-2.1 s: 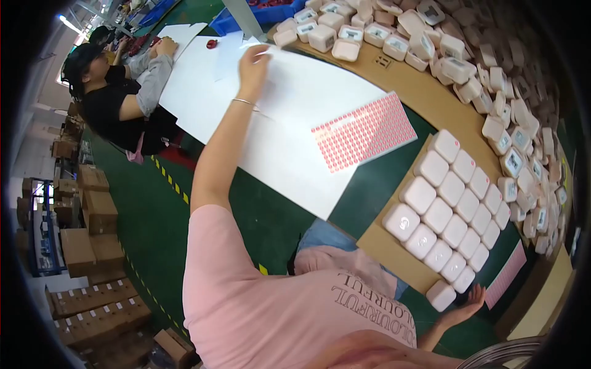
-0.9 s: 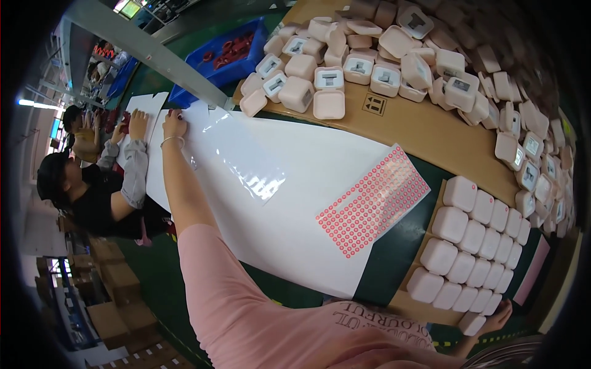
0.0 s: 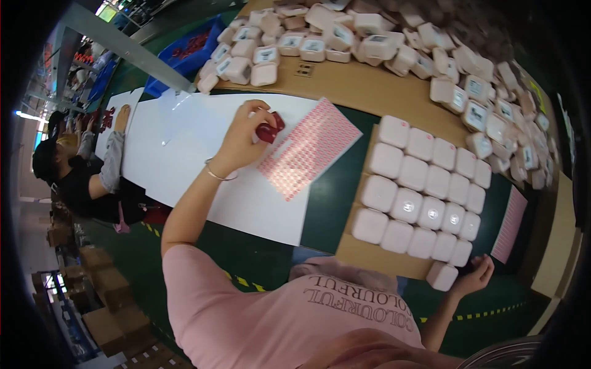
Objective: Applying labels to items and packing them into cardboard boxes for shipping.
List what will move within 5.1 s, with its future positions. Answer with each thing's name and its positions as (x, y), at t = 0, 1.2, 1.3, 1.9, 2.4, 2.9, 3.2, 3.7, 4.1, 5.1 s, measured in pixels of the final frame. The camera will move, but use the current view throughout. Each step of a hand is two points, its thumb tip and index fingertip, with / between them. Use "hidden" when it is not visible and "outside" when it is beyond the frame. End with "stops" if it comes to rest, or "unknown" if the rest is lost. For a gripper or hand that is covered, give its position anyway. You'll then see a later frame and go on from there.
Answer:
red fingertip oximeter: (265, 133) (545, 167) (545, 169) (475, 182) (477, 215) hidden hidden hidden hidden hidden
pale pink hinged case: hidden (467, 112) (469, 113) (443, 166) (463, 200) (449, 207) (440, 251) (416, 272) (417, 283) (446, 279)
left hand: (262, 132)/(271, 121) (464, 126)/(469, 93) (466, 129)/(470, 94) (462, 201)/(479, 156) (485, 189)/(488, 178) (453, 235)/(494, 230) (427, 268)/(462, 250) (413, 300)/(441, 262) (420, 310)/(453, 276) (281, 113)/(267, 100)
right hand: (488, 260)/(485, 255) (537, 178)/(558, 165) (536, 180)/(557, 166) (466, 199)/(485, 176) (499, 235)/(508, 169) (461, 242)/(469, 188) (433, 286)/(467, 232) (407, 293)/(433, 256) (400, 303)/(437, 262) (423, 290)/(443, 268)

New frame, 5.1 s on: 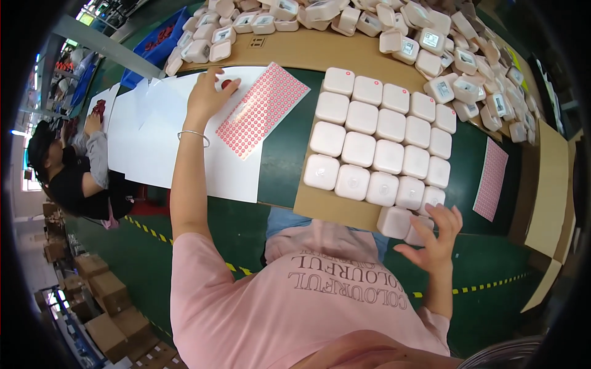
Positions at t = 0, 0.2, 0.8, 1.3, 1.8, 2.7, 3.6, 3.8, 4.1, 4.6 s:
red fingertip oximeter: (227, 85) (244, 80) (445, 108) (494, 93) (512, 84) (444, 103) hidden hidden hidden hidden
pale pink hinged case: hidden hidden hidden hidden (437, 90) (408, 99) (406, 158) (375, 214) (358, 232) (370, 213)
left hand: (235, 83)/(223, 74) (248, 79)/(244, 70) (408, 97)/(430, 57) (471, 70)/(489, 65) (429, 91)/(449, 95) (417, 99)/(420, 67) (392, 199)/(388, 127) (373, 263)/(378, 151) (356, 274)/(372, 162) (268, 142)/(257, 121)
right hand: (395, 245)/(413, 218) (417, 210)/(427, 192) (429, 119)/(429, 84) (488, 100)/(495, 78) (497, 94)/(514, 77) (421, 130)/(439, 99) (385, 221)/(427, 134) (359, 246)/(389, 186) (352, 253)/(365, 209) (377, 228)/(361, 211)

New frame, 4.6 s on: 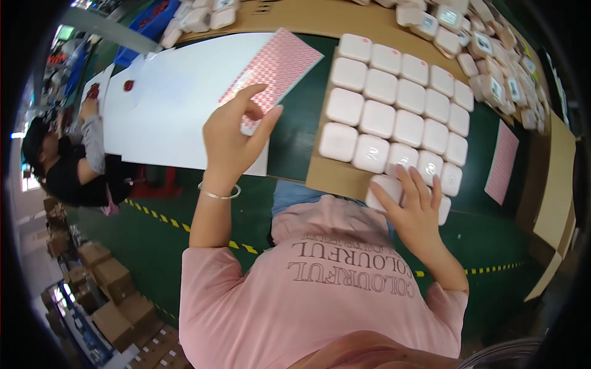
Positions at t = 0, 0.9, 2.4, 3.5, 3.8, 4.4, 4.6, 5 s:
red fingertip oximeter: (128, 85) (131, 86) hidden (507, 77) (478, 76) hidden hidden hidden
pale pink hinged case: (384, 192) (412, 203) stops
pale pink hinged case: hidden hidden (450, 45) (405, 69) (422, 75) (452, 92) (445, 117) (352, 184)
left hand: (281, 112)/(268, 90) (138, 85)/(137, 88) (422, 46)/(444, 40) (388, 22)/(414, 49) (426, 53)/(429, 60) (448, 99)/(421, 34) (406, 103)/(402, 36) (271, 113)/(254, 76)
right hand: (392, 208)/(377, 189) (410, 200)/(406, 187) (518, 77)/(537, 61) (428, 100)/(438, 70) (427, 109)/(434, 79) (419, 144)/(458, 58) (415, 152)/(452, 78) (359, 206)/(344, 189)

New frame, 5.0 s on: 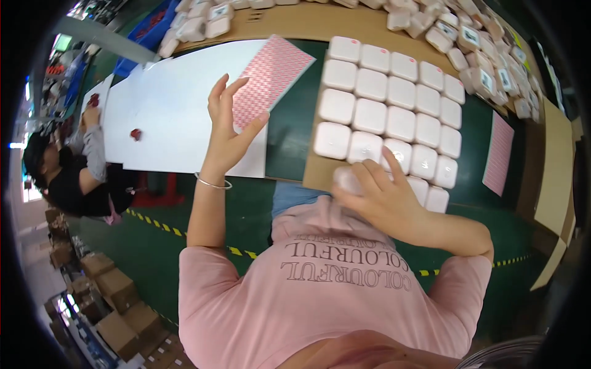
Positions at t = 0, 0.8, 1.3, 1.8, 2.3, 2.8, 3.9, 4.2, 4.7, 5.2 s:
red fingertip oximeter: (136, 134) (146, 118) (413, 88) (510, 54) (527, 64) (479, 62) (453, 63) (455, 68) (473, 69) hidden
pale pink hinged case: (348, 182) (360, 187) stops
pale pink hinged case: hidden hidden hidden (430, 17) (432, 18) (460, 62) (432, 59) (440, 54) (460, 62) (403, 116)
left hand: (267, 117)/(249, 82) (149, 119)/(149, 116) (380, 82)/(396, 80) (414, 37)/(426, 15) (427, 34)/(430, 23) (436, 79)/(434, 27) (417, 42)/(427, 54) (429, 60)/(430, 56) (440, 79)/(412, 38) (390, 145)/(382, 74)
right hand: (357, 203)/(340, 187) (385, 192)/(369, 163) (413, 104)/(398, 76) (497, 72)/(503, 47) (506, 74)/(520, 52) (457, 88)/(459, 52) (431, 101)/(443, 66) (429, 99)/(440, 70) (485, 111)/(457, 38) (384, 145)/(397, 65)

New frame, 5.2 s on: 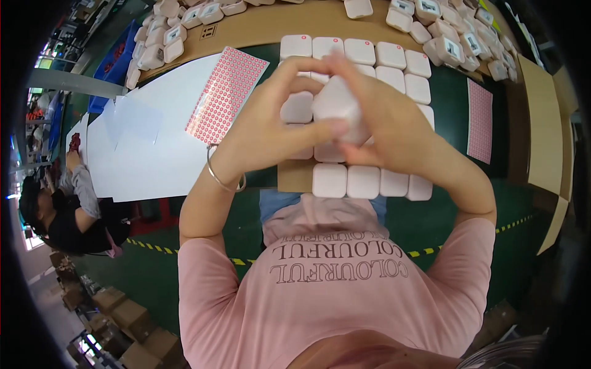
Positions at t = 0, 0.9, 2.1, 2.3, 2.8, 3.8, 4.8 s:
pale pink hinged case: (340, 111) (296, 180) (296, 171) stops
sheet of red round stickers: (226, 95) (226, 95) (268, 102) (330, 172) (335, 184) (327, 193) (304, 195)
left hand: (343, 140)/(325, 68) (297, 205)/(297, 170) (244, 104)/(239, 98) (305, 165)/(302, 155) (324, 170)/(317, 169) (317, 175)/(311, 174) (298, 176)/(294, 174)
right hand: (342, 140)/(328, 57) (370, 214)/(359, 161) (408, 164)/(407, 135) (390, 166)/(387, 127) (376, 175)/(381, 169) (386, 136)/(390, 134) (356, 135)/(358, 129)

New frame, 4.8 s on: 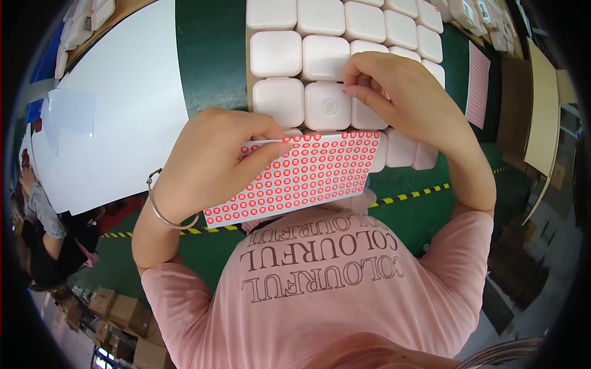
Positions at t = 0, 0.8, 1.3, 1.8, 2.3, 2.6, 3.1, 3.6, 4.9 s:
sheet of red round stickers: (295, 175) (276, 178) (269, 185) (269, 203) (281, 200) (287, 202) (301, 200) (319, 203) (385, 172)
left hand: (283, 148)/(276, 144) (266, 149)/(257, 146) (259, 157)/(252, 153) (266, 174)/(255, 170) (273, 172)/(264, 167) (286, 172)/(275, 166) (301, 174)/(291, 168) (329, 173)/(318, 165) (385, 166)/(379, 157)
right hand: (357, 88)/(359, 80) (313, 108)/(312, 98) (315, 91)/(320, 79) (303, 165)/(297, 158) (310, 122)/(319, 116) (320, 163)/(315, 155) (344, 137)/(349, 132) (345, 166)/(348, 158) (413, 168)/(420, 159)

